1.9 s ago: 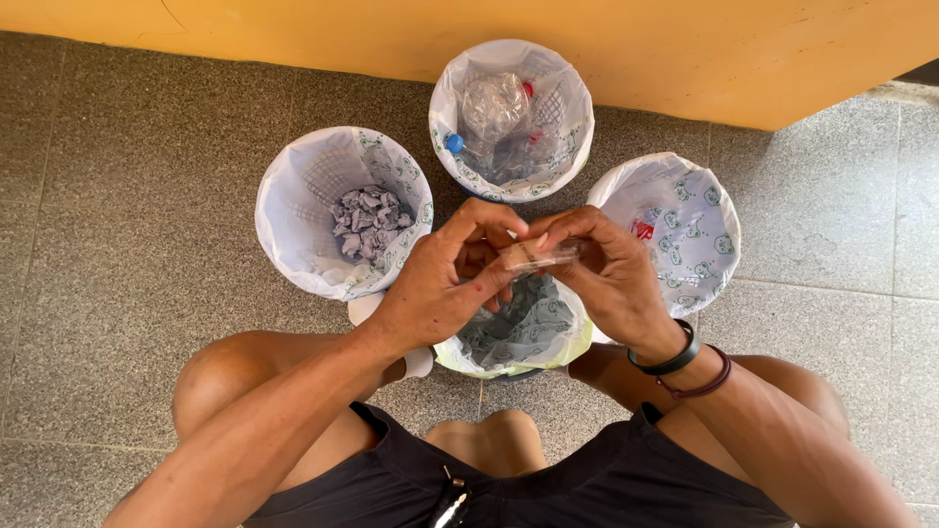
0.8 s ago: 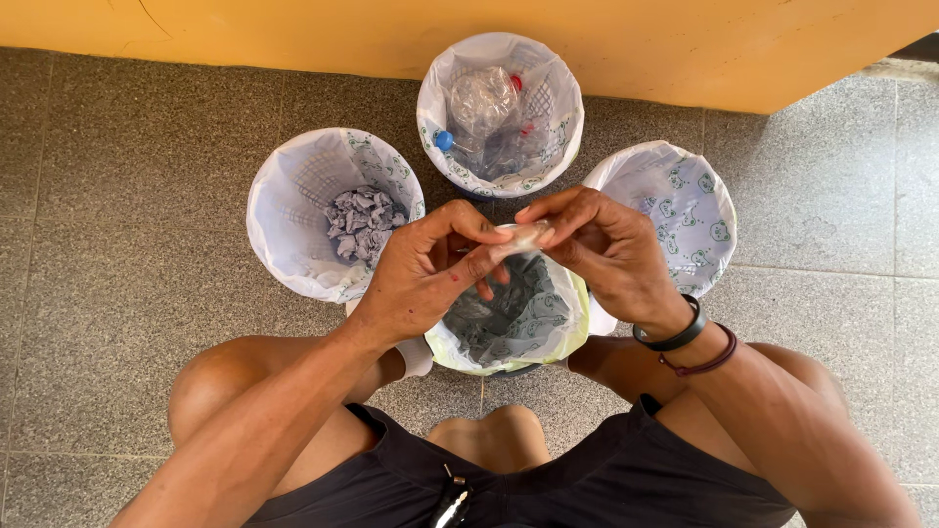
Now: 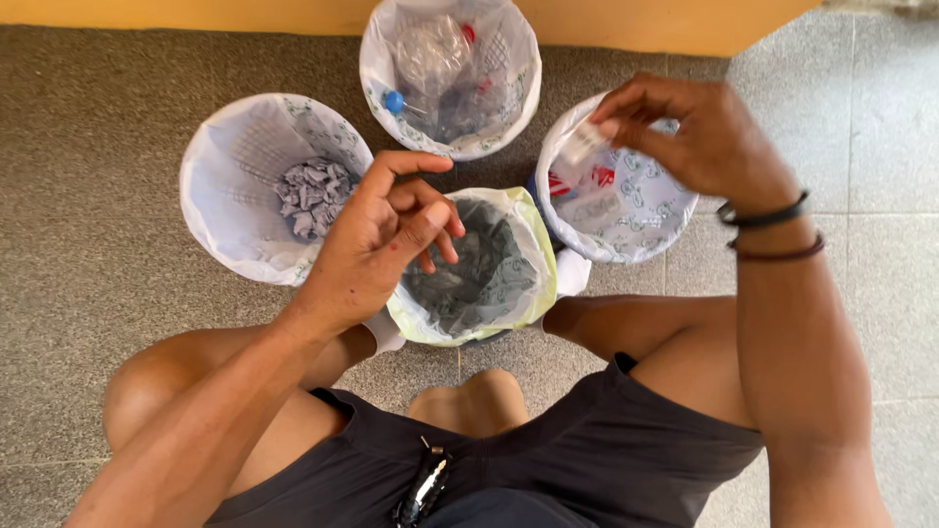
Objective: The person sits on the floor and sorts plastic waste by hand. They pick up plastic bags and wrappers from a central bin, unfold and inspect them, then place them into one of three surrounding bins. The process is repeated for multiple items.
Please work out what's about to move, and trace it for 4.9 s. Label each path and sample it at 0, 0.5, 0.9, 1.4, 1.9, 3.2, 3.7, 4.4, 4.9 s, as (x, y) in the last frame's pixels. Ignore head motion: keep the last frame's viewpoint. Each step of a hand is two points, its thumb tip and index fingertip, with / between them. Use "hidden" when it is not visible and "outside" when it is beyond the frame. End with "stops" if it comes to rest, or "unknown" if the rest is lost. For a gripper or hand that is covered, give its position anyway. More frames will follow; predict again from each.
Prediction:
small folded clear plastic wrapper: (582, 145) (597, 208) stops
crinkled clear wrapper with printed text: hidden hidden hidden hidden (514, 222) (504, 197) (510, 245) (472, 231) (491, 227)
left hand: (438, 213)/(445, 172) (419, 199)/(421, 144) (426, 199)/(402, 139) (446, 229)/(437, 183) (481, 204)/(479, 220) (433, 185)/(449, 182) (477, 232)/(487, 194) (495, 252)/(482, 194) (487, 228)/(490, 213)
right hand: (613, 140)/(607, 122) (614, 151)/(621, 115) (440, 285)/(435, 270) (438, 259)/(433, 239) (512, 214)/(521, 192) (544, 171)/(544, 184) (519, 205)/(539, 221) (499, 228)/(525, 228) (505, 209)/(505, 187)

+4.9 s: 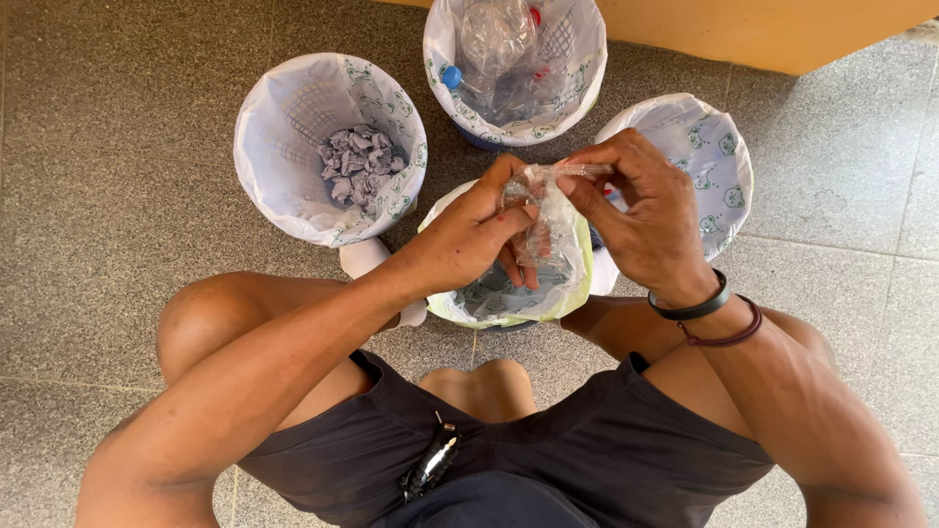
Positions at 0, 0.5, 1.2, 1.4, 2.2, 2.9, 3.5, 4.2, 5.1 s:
crinkled clear wrapper with printed text: (543, 205) (543, 211) (571, 147) (625, 133) (733, 157) (700, 137) (542, 187) (533, 178) (542, 194)
left hand: (540, 206)/(542, 192) (519, 190)/(537, 182) (534, 205)/(518, 118) (532, 203)/(513, 139) (534, 226)/(528, 169) (535, 231)/(530, 176) (534, 202)/(536, 175) (507, 166)/(529, 144) (532, 209)/(538, 157)
right hand: (561, 188)/(564, 166) (575, 204)/(563, 175) (621, 146)/(620, 145) (679, 122)/(685, 106) (755, 143)/(761, 151) (714, 138)/(728, 133) (563, 185)/(574, 168) (559, 179)/(568, 165) (579, 168)/(568, 163)

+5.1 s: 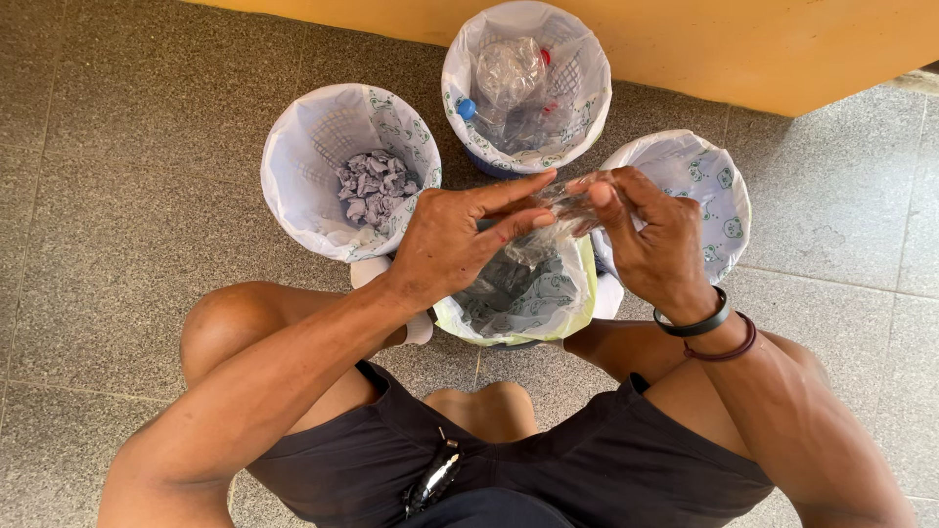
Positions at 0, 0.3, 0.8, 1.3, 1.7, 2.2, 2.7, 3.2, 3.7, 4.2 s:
crinkled clear wrapper with printed text: (555, 213) (576, 208) (561, 211) (544, 245) (539, 221) (530, 187) (542, 190) (540, 205) (541, 200) (547, 208)
left hand: (546, 226)/(552, 178) (546, 220)/(543, 203) (547, 242)/(546, 204) (523, 220)/(536, 224) (512, 206)/(554, 197) (515, 195)/(493, 124) (513, 184)/(467, 119) (524, 199)/(536, 165) (511, 196)/(505, 171) (533, 219)/(536, 186)
right hand: (591, 189)/(580, 185) (619, 175)/(590, 170) (555, 236)/(563, 174) (583, 237)/(561, 241) (577, 225)/(563, 215) (559, 221)/(558, 180) (553, 224)/(566, 169) (544, 232)/(548, 169) (544, 236)/(550, 156) (549, 226)/(544, 180)

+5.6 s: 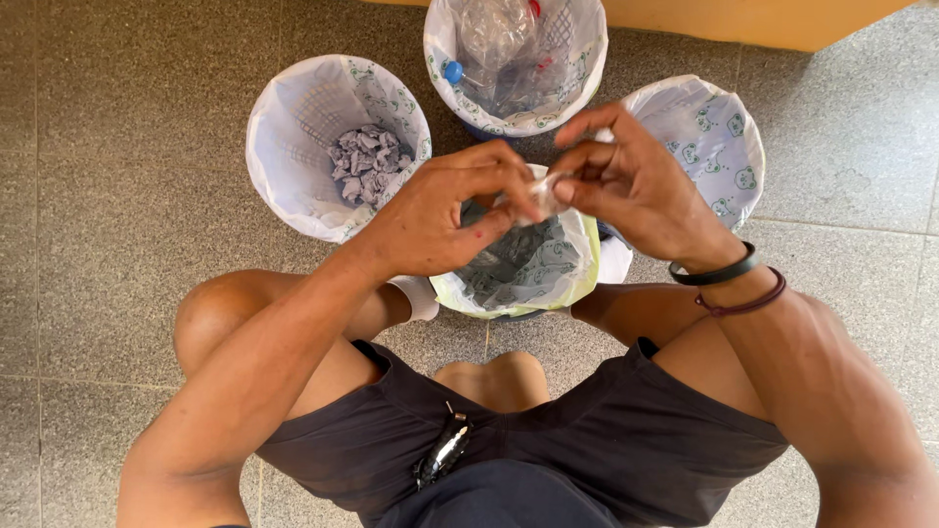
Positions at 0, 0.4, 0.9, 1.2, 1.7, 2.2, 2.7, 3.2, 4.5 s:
crinkled clear wrapper with printed text: (540, 195) (519, 181) (548, 189) (519, 176) (667, 147) (606, 162) (606, 162) (606, 162) hidden
left hand: (510, 220)/(533, 212) (511, 190)/(524, 171) (529, 196)/(522, 212) (498, 172)/(509, 160) (524, 229)/(533, 189) (501, 231)/(504, 192) (454, 245)/(446, 201) (459, 243)/(451, 195) (512, 204)/(509, 181)
right hand: (566, 191)/(564, 152) (520, 228)/(520, 212) (570, 152)/(562, 126) (538, 218)/(545, 191) (687, 128)/(685, 118) (643, 172)/(661, 149) (487, 255)/(486, 239) (511, 234)/(494, 198) (561, 208)/(545, 207)

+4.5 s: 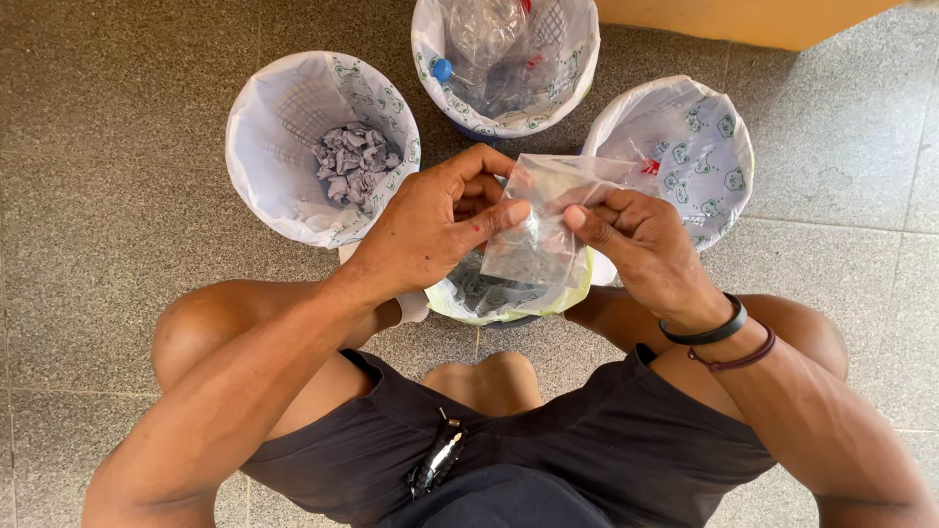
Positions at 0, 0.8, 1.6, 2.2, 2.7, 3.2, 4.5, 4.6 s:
clear zip bag: (546, 217) (550, 139) (529, 169) (543, 221) (553, 177) (548, 202) (530, 205) (522, 195)
left hand: (525, 215)/(520, 189) (488, 162)/(508, 161) (518, 199)/(527, 148) (517, 238)/(529, 204) (491, 174)/(509, 155) (502, 184)/(503, 141) (521, 210)/(516, 186) (513, 196)/(508, 175)
right hand: (574, 217)/(555, 214) (614, 184)/(625, 178) (577, 195)/(604, 134) (592, 223)/(596, 142) (643, 178)/(636, 157) (628, 224)/(608, 189) (546, 215)/(534, 192) (537, 219)/(526, 189)

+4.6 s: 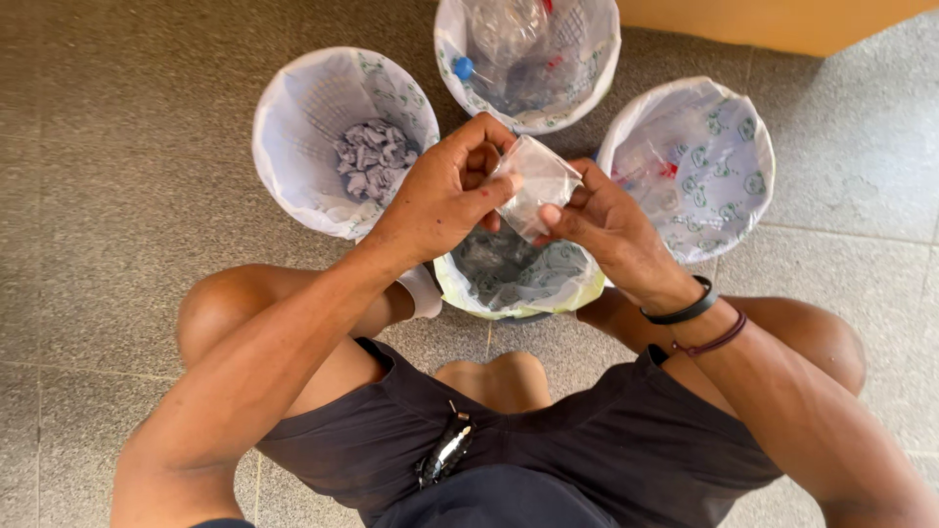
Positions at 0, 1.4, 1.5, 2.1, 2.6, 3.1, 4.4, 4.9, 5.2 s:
clear zip bag: (536, 186) (631, 164) (636, 175) (577, 179) (579, 181) (697, 175) hidden hidden hidden
clear zip bag: hidden hidden hidden hidden hidden hidden (516, 247) (555, 182) (556, 189)
left hand: (527, 186)/(523, 166) (593, 201)/(598, 154) (609, 200)/(611, 170) (558, 127)/(592, 137) (564, 183)/(584, 152) (554, 179)/(566, 141) (497, 169)/(491, 120) (518, 198)/(532, 159) (512, 152)/(543, 136)
right hand: (550, 209)/(540, 181) (666, 188)/(647, 117) (666, 186)/(661, 136) (583, 224)/(584, 203) (600, 207)/(600, 177) (691, 206)/(704, 138) (503, 211)/(502, 197) (612, 185)/(596, 150) (675, 188)/(635, 72)

